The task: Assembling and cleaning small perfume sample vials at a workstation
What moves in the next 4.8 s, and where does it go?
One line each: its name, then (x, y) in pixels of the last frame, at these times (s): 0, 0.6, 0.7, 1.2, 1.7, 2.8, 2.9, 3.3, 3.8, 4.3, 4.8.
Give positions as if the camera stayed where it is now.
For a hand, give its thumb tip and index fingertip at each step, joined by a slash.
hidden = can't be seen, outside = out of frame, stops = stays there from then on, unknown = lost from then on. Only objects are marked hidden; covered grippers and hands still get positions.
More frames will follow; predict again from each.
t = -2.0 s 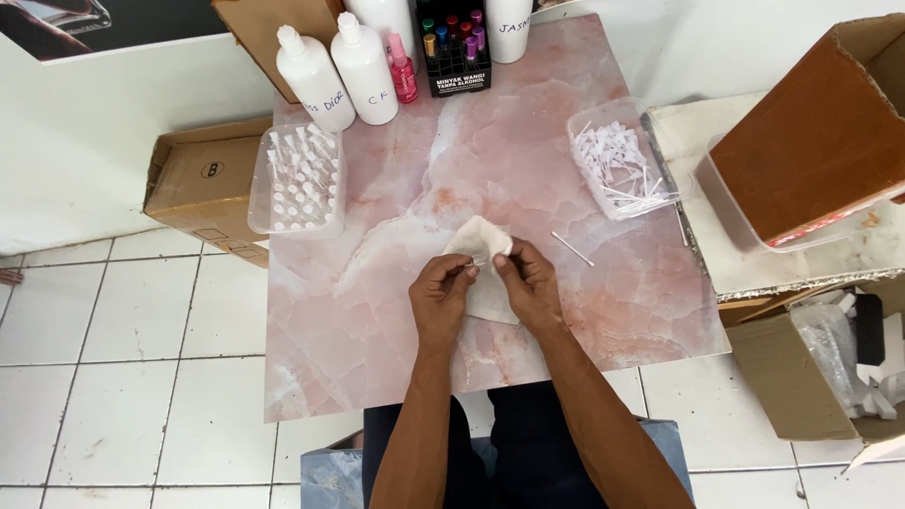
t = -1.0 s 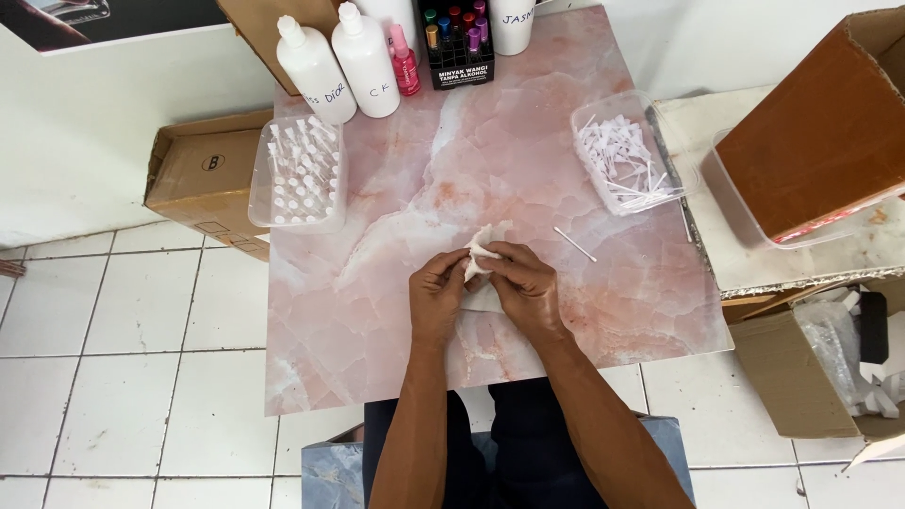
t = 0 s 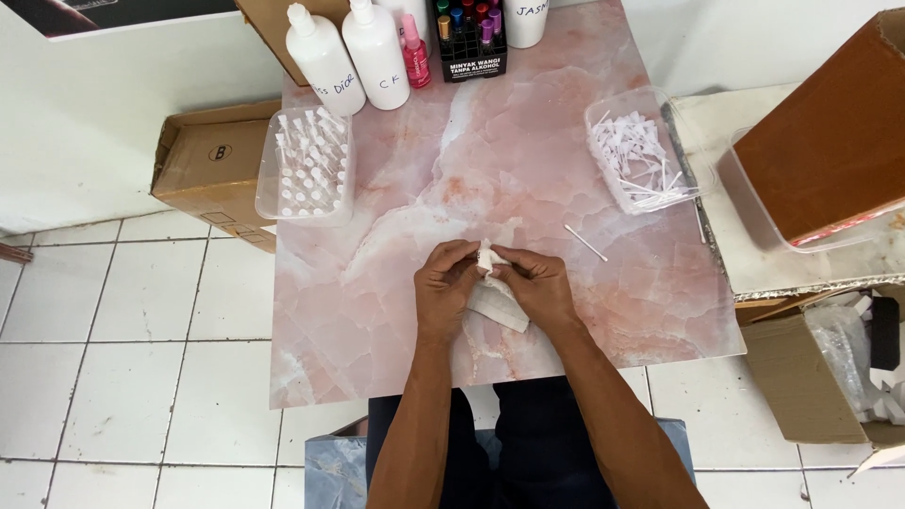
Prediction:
white wiping cloth: (495, 288) (497, 281) (496, 280) (497, 279) (477, 256) (487, 271) (486, 270) (482, 274) (492, 281) (486, 271) (482, 266)
left hand: (486, 263)/(478, 242) (479, 256)/(477, 248) (480, 256)/(482, 249) (478, 258)/(476, 243) (469, 253)/(465, 241) (477, 253)/(478, 239) (474, 253)/(476, 238) (472, 245)/(472, 236) (489, 257)/(482, 244) (484, 256)/(474, 221) (466, 243)/(470, 228)
right hand: (491, 267)/(491, 247) (519, 242)/(505, 239) (510, 248)/(494, 242) (507, 250)/(507, 231) (490, 250)/(503, 238) (491, 245)/(484, 237) (490, 244)/(485, 238) (476, 255)/(474, 238) (491, 242)/(492, 229) (482, 247)/(480, 237) (484, 253)/(478, 238)

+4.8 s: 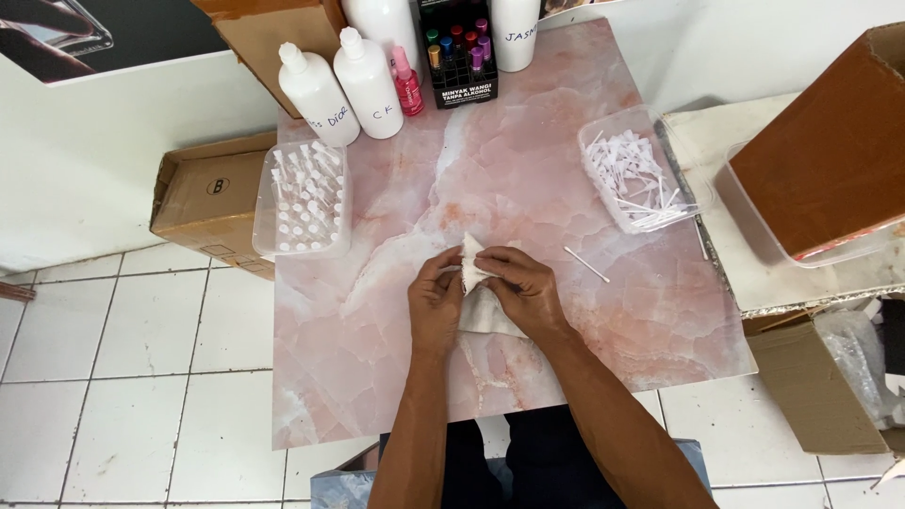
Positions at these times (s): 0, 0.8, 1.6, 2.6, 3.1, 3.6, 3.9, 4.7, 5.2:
right hand: (482, 278)/(475, 264) (488, 269)/(478, 257) (479, 275)/(473, 257) (480, 279)/(472, 252) (475, 266)/(465, 254) (488, 263)/(478, 241) (499, 245)/(489, 254) (469, 268)/(469, 251) (471, 266)/(469, 250)

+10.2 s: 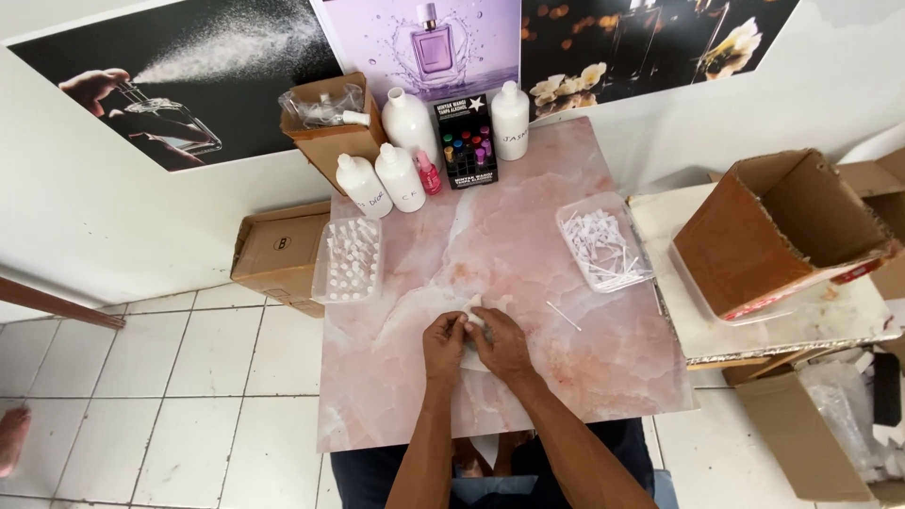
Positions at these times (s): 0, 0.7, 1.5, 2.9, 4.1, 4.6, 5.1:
white wiping cloth: (474, 335) (480, 345) (482, 340) (486, 354) stops
left hand: (463, 315)/(467, 314) (456, 313)/(458, 313) (483, 326)/(484, 324) (471, 331)/(475, 328) (476, 318)/(481, 343) (474, 332)/(477, 328) (472, 327)/(478, 336)

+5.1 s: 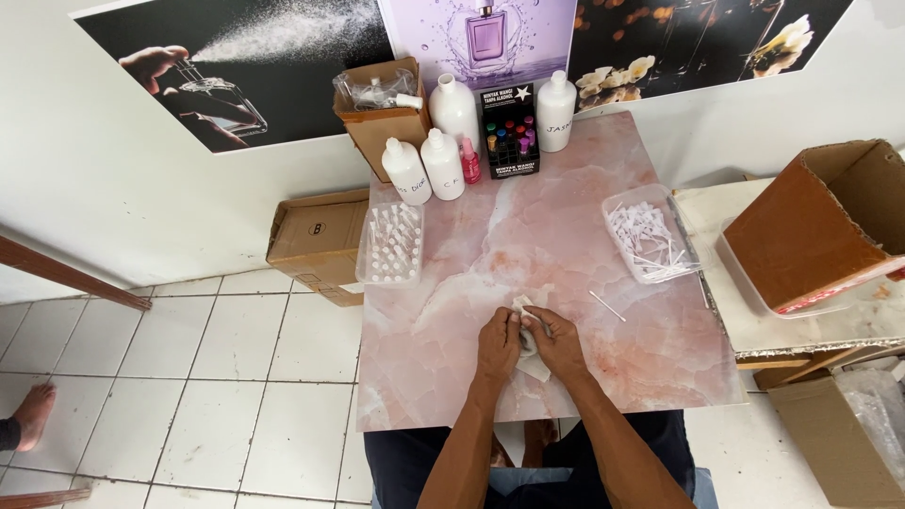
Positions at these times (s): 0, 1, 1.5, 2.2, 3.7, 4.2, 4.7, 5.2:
left hand: (512, 313)/(517, 322) (513, 319)/(517, 317) (513, 311)/(517, 326) (513, 318)/(517, 317) (524, 319)/(520, 304) (516, 314)/(517, 313) (517, 317)/(524, 313) (509, 305)/(519, 321)
right hand: (524, 318)/(520, 307) (521, 319)/(519, 308) (519, 323)/(517, 309) (527, 318)/(520, 306) (542, 304)/(530, 301) (523, 320)/(525, 301) (526, 319)/(523, 309) (528, 327)/(522, 314)

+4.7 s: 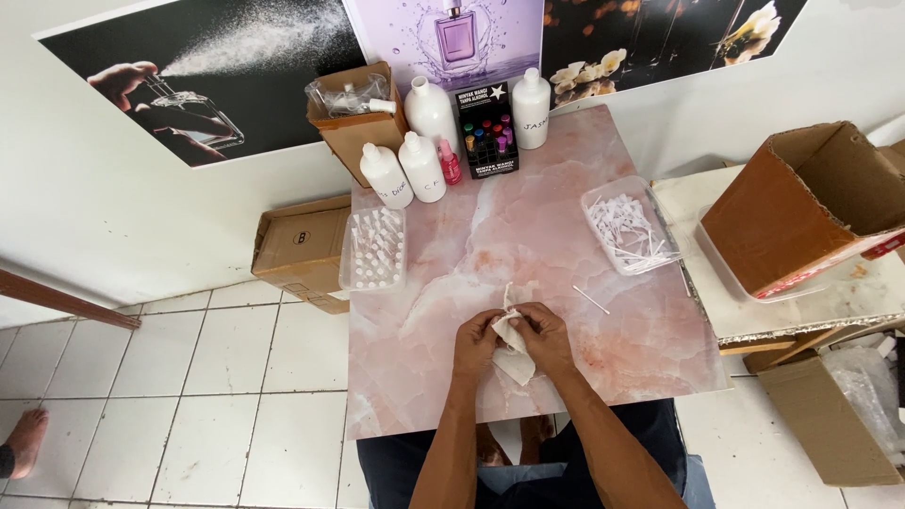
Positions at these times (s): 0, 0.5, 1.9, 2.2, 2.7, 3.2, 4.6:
right hand: (509, 319)/(506, 309) (512, 326)/(505, 314) (518, 320)/(513, 293) (503, 321)/(504, 307) (516, 315)/(507, 314) (532, 311)/(521, 310) (536, 303)/(526, 303)

